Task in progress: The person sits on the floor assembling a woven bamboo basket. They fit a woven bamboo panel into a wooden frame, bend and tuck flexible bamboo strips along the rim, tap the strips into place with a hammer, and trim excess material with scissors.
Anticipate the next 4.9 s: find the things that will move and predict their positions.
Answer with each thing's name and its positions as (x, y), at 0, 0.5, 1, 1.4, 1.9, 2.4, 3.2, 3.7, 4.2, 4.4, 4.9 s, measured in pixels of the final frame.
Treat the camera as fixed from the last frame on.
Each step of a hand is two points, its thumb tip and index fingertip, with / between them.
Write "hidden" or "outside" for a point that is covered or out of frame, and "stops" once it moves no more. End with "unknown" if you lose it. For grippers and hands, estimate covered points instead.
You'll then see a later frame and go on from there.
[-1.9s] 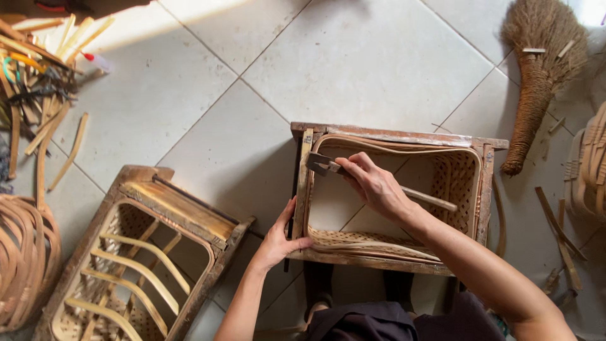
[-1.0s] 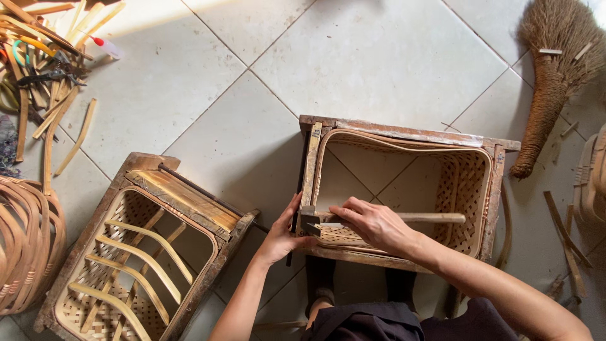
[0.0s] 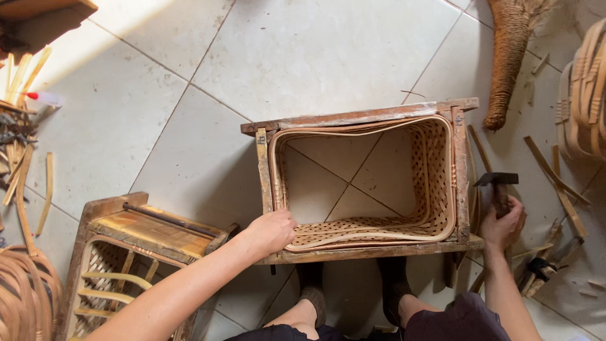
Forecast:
wooden frame with woven bamboo basket: (363, 182) (360, 184) (360, 183) (359, 184) (351, 186) (346, 189) (302, 133) (311, 142) (342, 168) (342, 182) (334, 195)
hammer with wooden handle: (502, 210) (528, 220) stops
dark-bladed knife with wooden handle: hidden hidden hidden (456, 263) (456, 263) (456, 263) (468, 247) (464, 242) stops
long bamboo strip: (480, 152) (480, 152) (480, 152) (480, 152) (480, 152) (480, 152) (480, 152) (480, 152) outside (558, 173) (399, 180)
left hand: (286, 237)/(281, 238) (280, 240)/(277, 241) (281, 243)/(279, 242) (279, 147)/(275, 136) (274, 147)/(273, 136) (325, 272)/(321, 236) (314, 217)/(326, 182) (359, 231)/(349, 212) (381, 237)/(370, 227) (421, 215)/(415, 197) (424, 210)/(426, 198)
right hand: (494, 197)/(513, 192) (341, 242)/(341, 234) (342, 245)/(344, 238) (356, 147)/(351, 136) (360, 148)/(353, 139) (479, 244)/(461, 236) (444, 226)/(453, 217) (488, 226)/(497, 224) outside outside (363, 127)/(366, 118)

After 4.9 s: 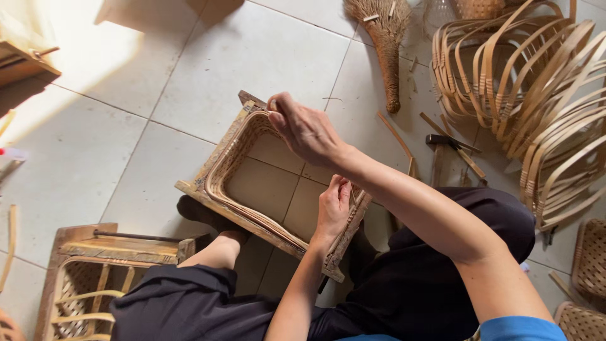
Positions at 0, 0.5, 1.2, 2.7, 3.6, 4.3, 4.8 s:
wooden frame with woven bamboo basket: (279, 185) (278, 184) (290, 190) (249, 208) (289, 187) (285, 178) (286, 174)
long bamboo strip: (311, 147) (311, 141) (282, 155) (302, 90) stops
left hand: (350, 181)/(350, 172) (352, 185)/(350, 184) (333, 186)/(326, 174) (305, 261)/(302, 250) (323, 200)/(321, 182) (342, 202)/(343, 197) (332, 196)/(329, 193)
right hand: (272, 110)/(276, 107) (278, 108)/(286, 108) (260, 145)/(258, 139) (451, 183)/(451, 184) (375, 119)/(372, 106) (258, 149)/(271, 148) (254, 151)/(257, 141)

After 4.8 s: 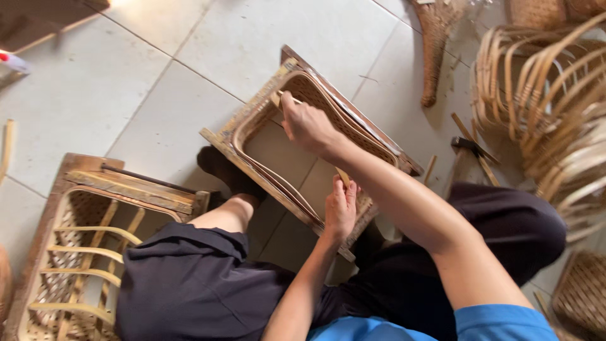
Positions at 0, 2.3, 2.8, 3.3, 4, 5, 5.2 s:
wooden frame with woven bamboo basket: (311, 152) (376, 107) (326, 115) (310, 145) (313, 158) stops
dark-bladed knife with wooden handle: (415, 206) (415, 206) (415, 206) (415, 206) (414, 198) (405, 77) (408, 75)
long bamboo strip: (314, 140) (375, 96) stops
left hand: (352, 184)/(348, 180) (279, 180)/(299, 158) (297, 171)/(312, 149) (301, 205)/(309, 181) (304, 115)/(302, 111) (305, 118)/(300, 116) (303, 119)/(299, 115)
right hand: (284, 121)/(290, 111) (439, 223)/(412, 170) unknown

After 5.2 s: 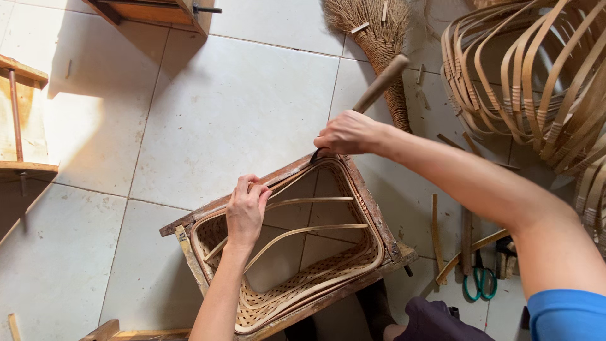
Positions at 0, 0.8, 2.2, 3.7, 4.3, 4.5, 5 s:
wooden frame with woven bamboo basket: (287, 243) (285, 240) (285, 237) (286, 235) stops
dark-bladed knife with wooden handle: (358, 109) (390, 226) (390, 226) (390, 226) hidden hidden hidden
thin bamboo strip: (436, 235) (443, 226) (324, 222) (298, 247) stops
short bamboo strip: hidden hidden hidden (410, 175) (312, 225) (311, 225) (317, 222)
left hand: (268, 193)/(263, 190) (334, 306)/(326, 279) (287, 183)/(281, 172) (317, 310)/(307, 286) (320, 305)/(311, 283) (319, 306)/(310, 284) (276, 201)/(266, 190)
right hand: (321, 148)/(332, 141) (428, 187)/(436, 187) (309, 178)/(317, 182) (377, 124)/(373, 120) (298, 174)/(296, 180) (294, 175)/(291, 180) (292, 184)/(298, 183)

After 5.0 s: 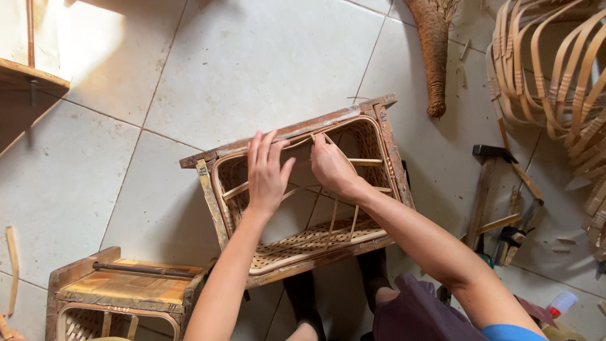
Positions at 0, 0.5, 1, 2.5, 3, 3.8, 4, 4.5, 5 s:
wooden frame with woven bamboo basket: (301, 192) (302, 191) (302, 192) (305, 190) (311, 185) (307, 184) (307, 185) (292, 201) (284, 201)
short bamboo strip: hidden hidden hidden (427, 79) (306, 193) (316, 194) (314, 192) (305, 189) (305, 189)
short bamboo strip: (490, 226) (490, 226) (490, 226) (490, 226) (490, 226) (490, 226) (490, 226) (490, 226) (486, 239)
left hand: (295, 162)/(287, 149) (294, 144)/(292, 138) (281, 144)/(279, 140) (304, 271)/(295, 251) (311, 263)/(296, 253) (276, 142)/(274, 137) (275, 141)/(273, 138) (226, 166)/(233, 157) (213, 168)/(215, 162)
right hand: (314, 148)/(319, 148) (318, 153)/(320, 152) (306, 153)/(310, 143) (412, 88)/(405, 84) (290, 138)/(292, 148) (299, 157)/(302, 155) (298, 159)/(298, 156) (387, 172)/(384, 159) (439, 261)/(431, 250)

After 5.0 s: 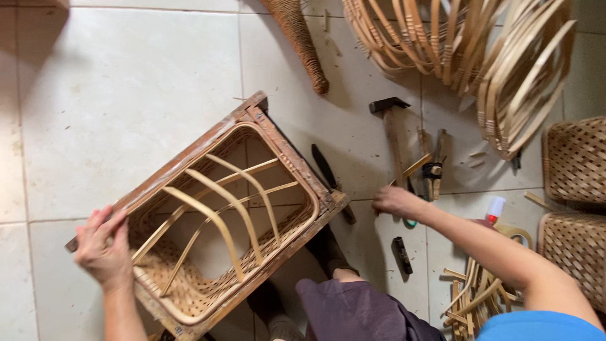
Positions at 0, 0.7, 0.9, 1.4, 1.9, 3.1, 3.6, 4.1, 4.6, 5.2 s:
wooden frame with woven bamboo basket: (218, 220) (233, 197) (233, 193) (232, 192) (232, 198) (236, 182) (237, 182) (224, 191) (225, 199) (226, 202)
hammer with wooden handle: (396, 147) (396, 147) (396, 147) (396, 147) (396, 147) (168, 169) (139, 200) (205, 155) (255, 139) (325, 134)
short bamboo strip: (402, 177) (176, 234) (183, 230) (204, 219) (197, 230) (181, 221) stops
left hand: (124, 220)/(122, 214) (139, 195)/(135, 191) (142, 192)/(138, 188) (144, 189)/(139, 184) (143, 197)/(137, 190) (189, 270)/(159, 253) (190, 268)/(161, 253) (161, 231)/(122, 218) (154, 178)/(164, 165) (156, 188)/(163, 169)
right hand: (384, 210)/(375, 204) (145, 178)/(152, 179) (155, 183)/(160, 183) (177, 190)/(184, 189) (177, 207)/(169, 197) (214, 172)/(182, 159) (174, 194)/(131, 181) (238, 162)/(208, 143) (275, 147)/(255, 124) (337, 147)/(327, 120)

